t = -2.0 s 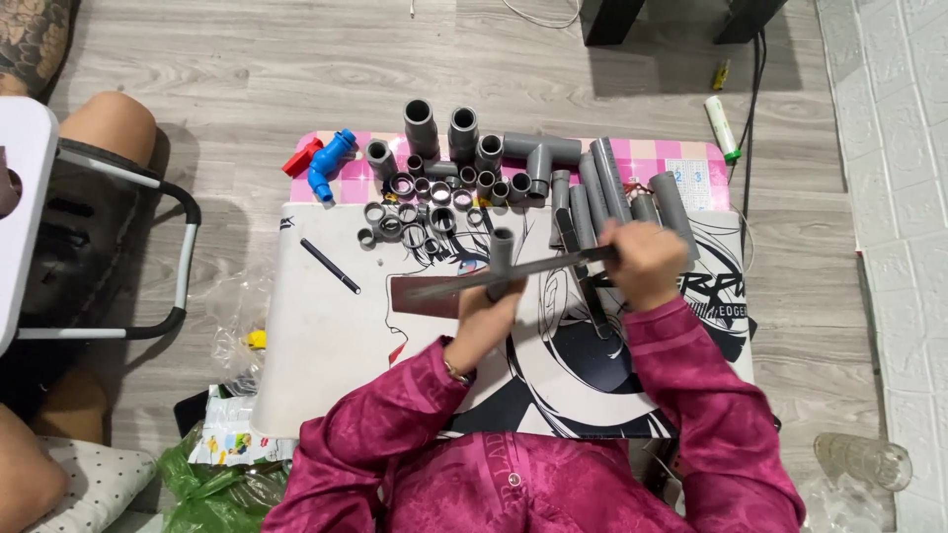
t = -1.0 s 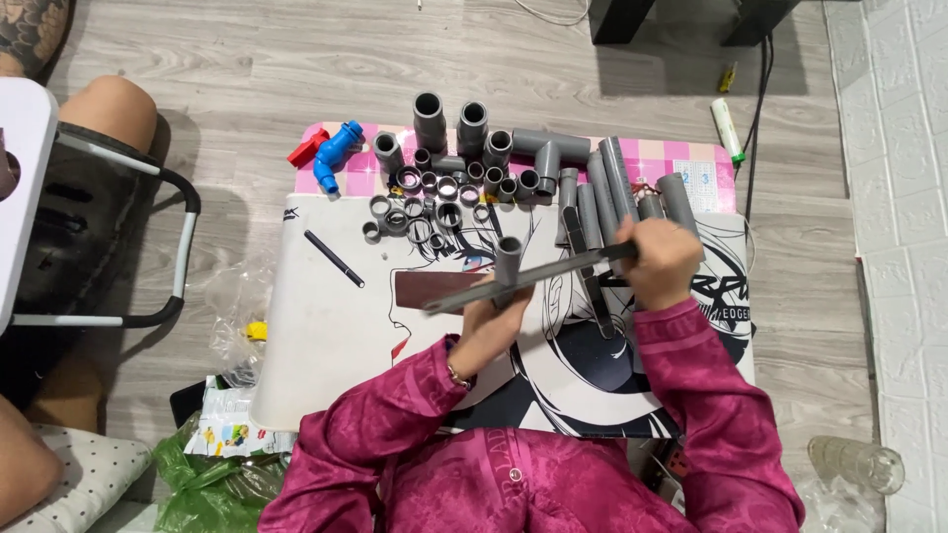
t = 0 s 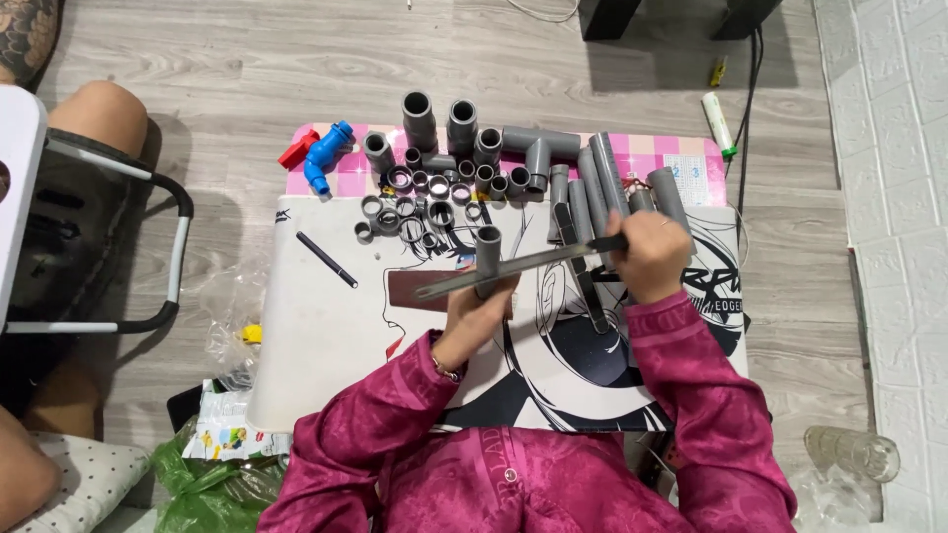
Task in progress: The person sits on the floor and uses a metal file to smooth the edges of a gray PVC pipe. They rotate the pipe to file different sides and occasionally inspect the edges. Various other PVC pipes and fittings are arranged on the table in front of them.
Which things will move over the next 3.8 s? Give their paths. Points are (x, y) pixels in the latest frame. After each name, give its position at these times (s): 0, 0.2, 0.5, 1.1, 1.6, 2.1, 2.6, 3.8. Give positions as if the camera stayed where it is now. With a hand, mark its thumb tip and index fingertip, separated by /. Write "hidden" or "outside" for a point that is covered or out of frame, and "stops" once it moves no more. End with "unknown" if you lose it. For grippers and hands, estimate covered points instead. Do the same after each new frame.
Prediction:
metal file with black handle: (526, 264) (499, 289) (492, 291) (495, 290) (491, 292) (486, 276) (508, 267) (491, 293)
gray PVC pipe: (486, 264) (520, 273) (516, 272) (513, 272) (520, 274) (509, 265) (500, 251) (525, 277)
left hand: (512, 284)/(511, 286) (533, 294)/(535, 290) (537, 285)/(531, 298) (532, 294)/(530, 299) (540, 296)/(535, 303) (540, 272)/(526, 281) (515, 271)/(511, 259) (545, 299)/(542, 307)
right hand: (609, 217)/(619, 243) (576, 234)/(590, 255) (575, 230)/(589, 254) (585, 226)/(599, 250) (579, 232)/(592, 257) (580, 237)/(594, 264) (600, 232)/(609, 261) (583, 239)/(595, 264)

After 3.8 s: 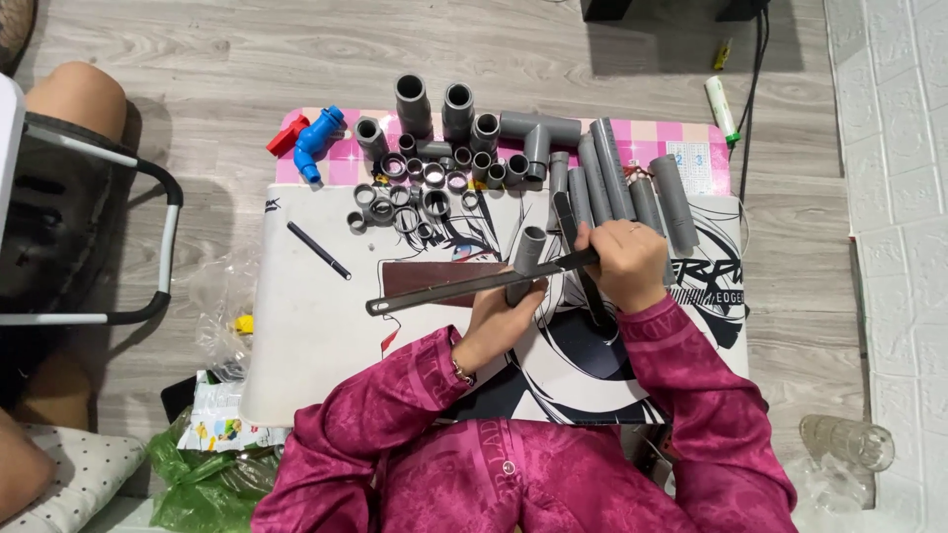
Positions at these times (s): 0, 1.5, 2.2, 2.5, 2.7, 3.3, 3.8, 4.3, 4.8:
metal file with black handle: (489, 281) (534, 253) (549, 248) (550, 231) (552, 226) (555, 242) (551, 241) (543, 240) (549, 233)
gray PVC pipe: (524, 265) (507, 243) (510, 244) (501, 235) (503, 231) (506, 235) (511, 237) (507, 237) (503, 230)
left hand: (545, 288)/(542, 297) (545, 267)/(523, 289) (527, 263)/(508, 292) (526, 259)/(508, 285) (526, 258)/(512, 283) (526, 268)/(516, 262) (532, 266)/(517, 284) (525, 262)/(513, 282) (523, 250)/(511, 270)
right hand: (584, 226)/(597, 252) (631, 207)/(637, 231) (648, 199)/(653, 225) (626, 207)/(639, 236) (637, 205)/(648, 232) (654, 193)/(654, 224) (655, 194)/(656, 223) (638, 198)/(644, 226) (634, 201)/(648, 223)

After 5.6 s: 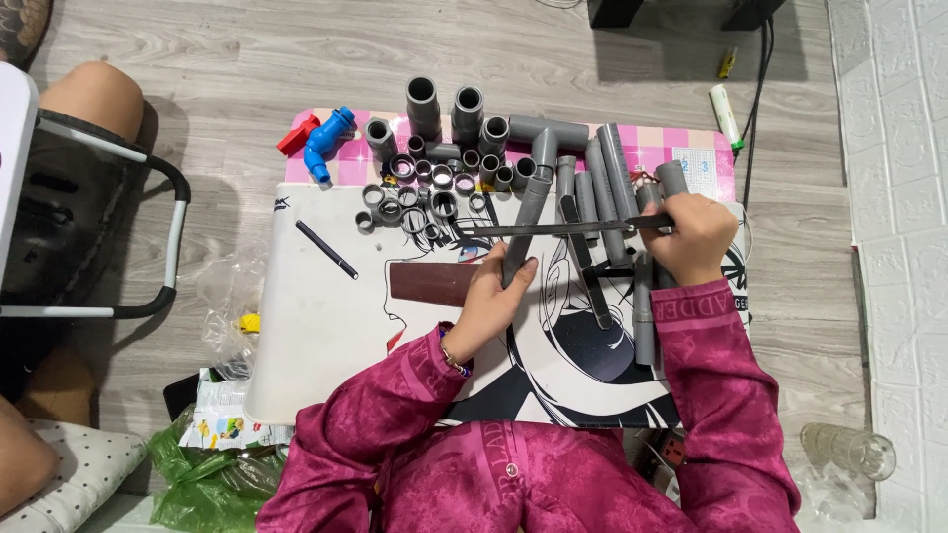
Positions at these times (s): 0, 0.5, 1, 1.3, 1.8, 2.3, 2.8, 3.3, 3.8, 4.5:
metal file with black handle: (567, 228) (571, 224) (529, 205) (522, 218) (533, 214) (540, 220) (544, 236) (545, 257) (552, 267) (524, 273)
gray PVC pipe: (524, 230) (519, 234) (494, 228) (493, 227) (497, 231) (498, 229) (514, 238) (518, 254) (530, 259) (508, 261)
left hand: (533, 257)/(522, 269) (536, 265)/(528, 279) (503, 250)/(513, 264) (503, 251)/(513, 264) (506, 255)/(517, 269) (508, 254)/(517, 271) (530, 265)/(526, 282) (533, 274)/(527, 278) (538, 271)/(523, 286) (529, 270)/(521, 273)
right hand: (651, 205)/(661, 220) (656, 196)/(659, 213) (608, 224)/(616, 194) (622, 215)/(610, 192) (615, 220)/(622, 190) (611, 228)/(630, 193) (623, 217)/(625, 209) (629, 213)/(624, 211) (627, 213)/(614, 211) (627, 219)/(608, 217)

